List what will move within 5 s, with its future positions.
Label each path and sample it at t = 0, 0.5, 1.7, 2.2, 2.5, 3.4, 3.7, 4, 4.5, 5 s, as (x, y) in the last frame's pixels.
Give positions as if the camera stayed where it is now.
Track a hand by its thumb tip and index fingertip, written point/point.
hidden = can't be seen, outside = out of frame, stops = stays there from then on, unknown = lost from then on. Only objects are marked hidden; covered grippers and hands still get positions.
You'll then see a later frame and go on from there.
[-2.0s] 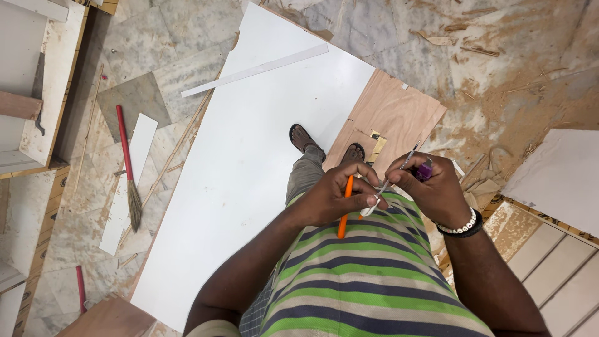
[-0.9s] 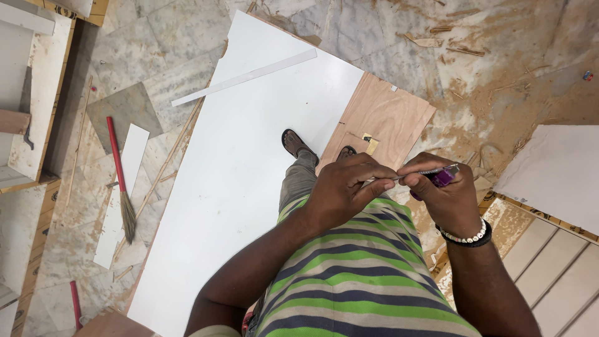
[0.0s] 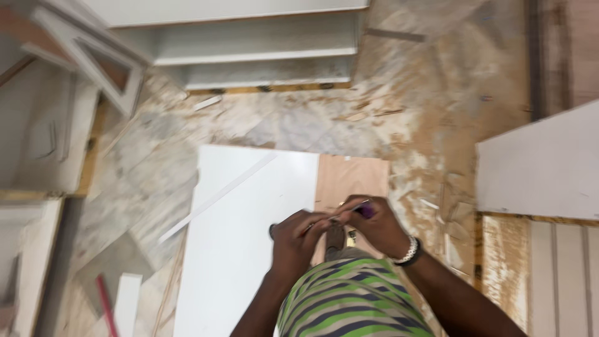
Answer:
orange pen barrel: hidden (303, 226) (302, 227) (292, 218) (288, 227) (290, 223) (290, 222) (297, 230) (298, 230) (296, 216)
thin pen refill with spring: (343, 213) (349, 208) (333, 213) (331, 214) (323, 212) (317, 209) (316, 210) (319, 208) (320, 206) (324, 205)
purple-handled knife: (365, 211) (365, 207) (363, 209) (364, 213) (354, 217) (348, 211) (345, 213) (348, 212) (348, 208) (352, 205)
left hand: (322, 223)/(325, 218) (325, 216)/(330, 216) (326, 221)/(327, 220) (323, 217)/(317, 209) (313, 212)/(317, 208) (307, 205)/(311, 202) (305, 203)/(311, 204) (304, 201)/(314, 204) (308, 200)/(313, 199) (315, 199)/(318, 197)
right hand: (335, 216)/(333, 216) (344, 212)/(342, 215) (334, 212)/(336, 207) (337, 219)/(334, 214) (331, 219)/(327, 211) (325, 214)/(321, 209) (322, 218)/(321, 211) (325, 214)/(323, 209) (326, 213)/(325, 210) (328, 211)/(326, 205)

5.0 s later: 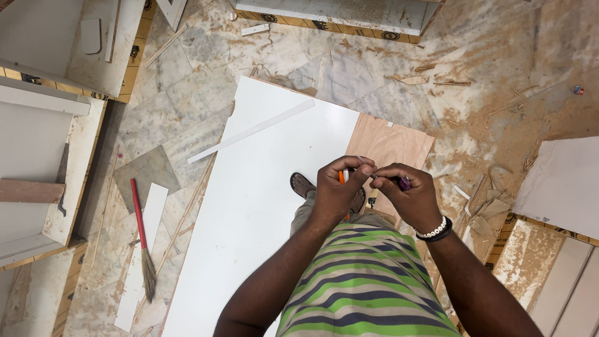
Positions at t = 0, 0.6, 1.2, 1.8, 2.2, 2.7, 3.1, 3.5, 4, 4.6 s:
orange pen barrel: (343, 180) (338, 192) (344, 204) (344, 202) (348, 207) (341, 201) (345, 201) (347, 202) stops
thin pen refill with spring: (374, 175) (370, 175) (374, 181) (372, 185) (376, 188) (376, 185) (378, 184) (378, 187) (390, 177) (387, 175)
purple-handled knife: (404, 183) (404, 186) (403, 188) (403, 191) (409, 192) (409, 192) (411, 190) (412, 191) (425, 181) (417, 183)
left hand: (369, 167)/(371, 166) (353, 160)/(360, 159) (358, 162)/(367, 171) (360, 165)/(366, 172) (361, 169)/(369, 176) (353, 163)/(361, 165) (355, 161)/(366, 171) (360, 163)/(368, 177) (361, 158)/(369, 164) (357, 158)/(367, 166)
right hand: (375, 183)/(374, 175) (375, 186)/(375, 183) (375, 190)/(375, 186) (377, 193)/(376, 190) (381, 195)/(381, 193) (382, 193)/(381, 191) (384, 191)/(384, 191) (386, 192)/(385, 192) (397, 182)/(398, 182) (391, 181)/(393, 182)

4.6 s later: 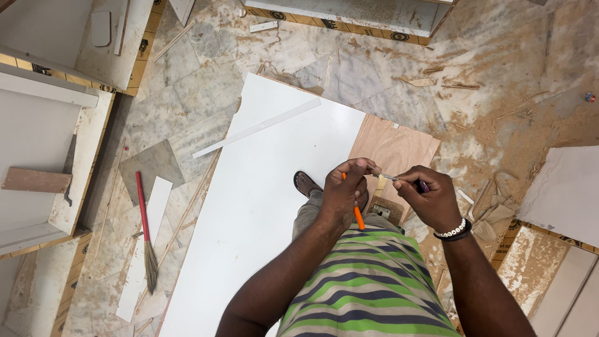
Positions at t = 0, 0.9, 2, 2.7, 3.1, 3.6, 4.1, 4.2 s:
orange pen barrel: (354, 201) (351, 197) (337, 170) (334, 172) (335, 176) (342, 194) (336, 184) (335, 183)
thin pen refill with spring: (392, 178) (388, 182) (388, 185) (381, 186) (386, 185) (392, 176) stops
purple-handled knife: (422, 186) (418, 193) (415, 196) (407, 196) (411, 196) (422, 187) stops
left hand: (362, 159)/(372, 168) (367, 162)/(375, 164) (367, 160)/(364, 156) (360, 159)/(361, 155) (362, 163)/(361, 158) (361, 166)/(363, 166) stops
right hand: (396, 184)/(398, 184) (391, 188)/(393, 187) (390, 192)/(391, 191) (384, 193)/(383, 196) (390, 189)/(386, 194) (401, 179)/(397, 183) (400, 180)/(399, 168) (396, 184)/(398, 170)

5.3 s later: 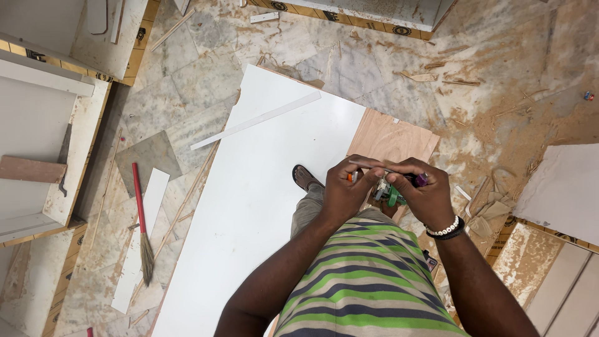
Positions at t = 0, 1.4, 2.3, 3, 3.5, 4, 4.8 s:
orange pen barrel: (350, 177) (346, 177) (355, 193) (339, 162) (334, 160) (327, 155) (343, 156)
thin pen refill with spring: (387, 170) (389, 172) (395, 193) (390, 157) (385, 149) (379, 141) (396, 142)
purple-handled knife: (420, 181) (421, 181) (424, 188) (427, 169) (425, 163) (420, 154) (430, 148)
left hand: (380, 171)/(382, 167) (374, 167)/(377, 171) (387, 189)/(390, 191) (373, 154)/(375, 149) (365, 150)/(368, 144) (359, 144)/(361, 137) (378, 148)/(379, 146)
right hand: (390, 177)/(390, 170) (394, 179)/(391, 173) (410, 193)/(400, 196) (391, 164)/(395, 154) (388, 153)/(398, 139) (384, 143)/(391, 134) (406, 142)/(400, 139)

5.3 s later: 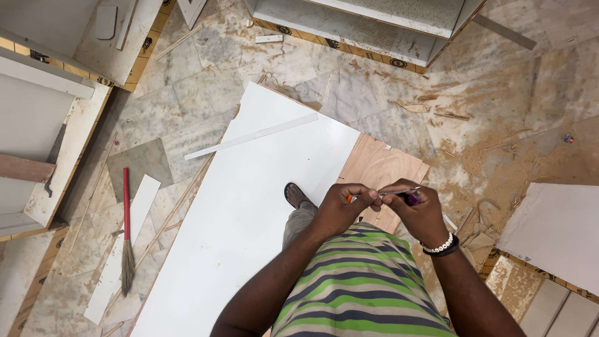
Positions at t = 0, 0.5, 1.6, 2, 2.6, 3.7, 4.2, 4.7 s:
orange pen barrel: (349, 198) (336, 228) (319, 209) (322, 209) (334, 199) (287, 173) (289, 174) (290, 151)
thin pen refill with spring: (396, 192) (436, 169) (487, 207) (496, 222) (504, 244) (323, 233) (313, 230) (301, 195)
purple-handled knife: (411, 198) (450, 180) (503, 224) (513, 242) (522, 268) (325, 251) (314, 247) (309, 215)
left hand: (376, 192)/(380, 204) (348, 193)/(357, 190) (307, 188)/(331, 197) (308, 189)/(328, 205) (326, 175)/(340, 197) (306, 152)/(294, 169) (301, 159)/(293, 170) (291, 137)/(290, 147)
right hand: (385, 194)/(382, 193) (431, 167)/(427, 172) (481, 204)/(475, 212) (500, 221)/(493, 230) (511, 246)/(500, 256) (322, 229)/(320, 227) (312, 226)/(311, 224) (299, 193)/(297, 192)

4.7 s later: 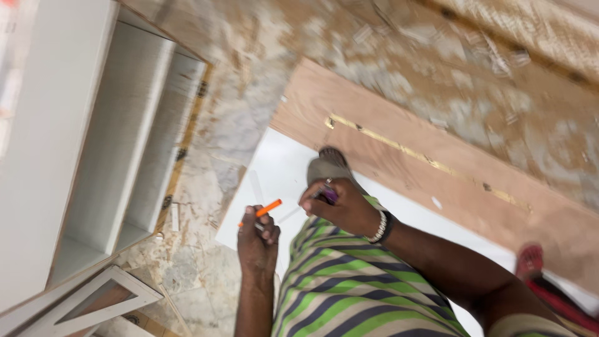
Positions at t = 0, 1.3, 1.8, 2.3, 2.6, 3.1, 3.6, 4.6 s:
orange pen barrel: (262, 212) (188, 66) (168, 70) (194, 135) (177, 189) (120, 186) (102, 152) (140, 165)
thin pen refill with spring: (305, 203) (214, 25) (189, 77) (225, 181) (242, 228) (107, 246) (86, 234) (132, 227)
purple-handled knife: (329, 195) (229, 28) (203, 94) (169, 146) (144, 183) (94, 260) (67, 250) (116, 235)
left hand: (246, 210)/(259, 211) (176, 69)/(190, 68) (160, 69)/(175, 70) (186, 132)/(198, 133) (175, 179)/(178, 184) (111, 179)/(126, 181) (95, 145)/(106, 147) (137, 152)/(149, 159)
right hand: (303, 206)/(302, 208) (207, 33)/(210, 33) (190, 88)/(194, 87) (245, 176)/(253, 178) (242, 223)/(252, 226) (103, 238)/(121, 237) (84, 222)/(99, 224) (127, 233)/(140, 222)

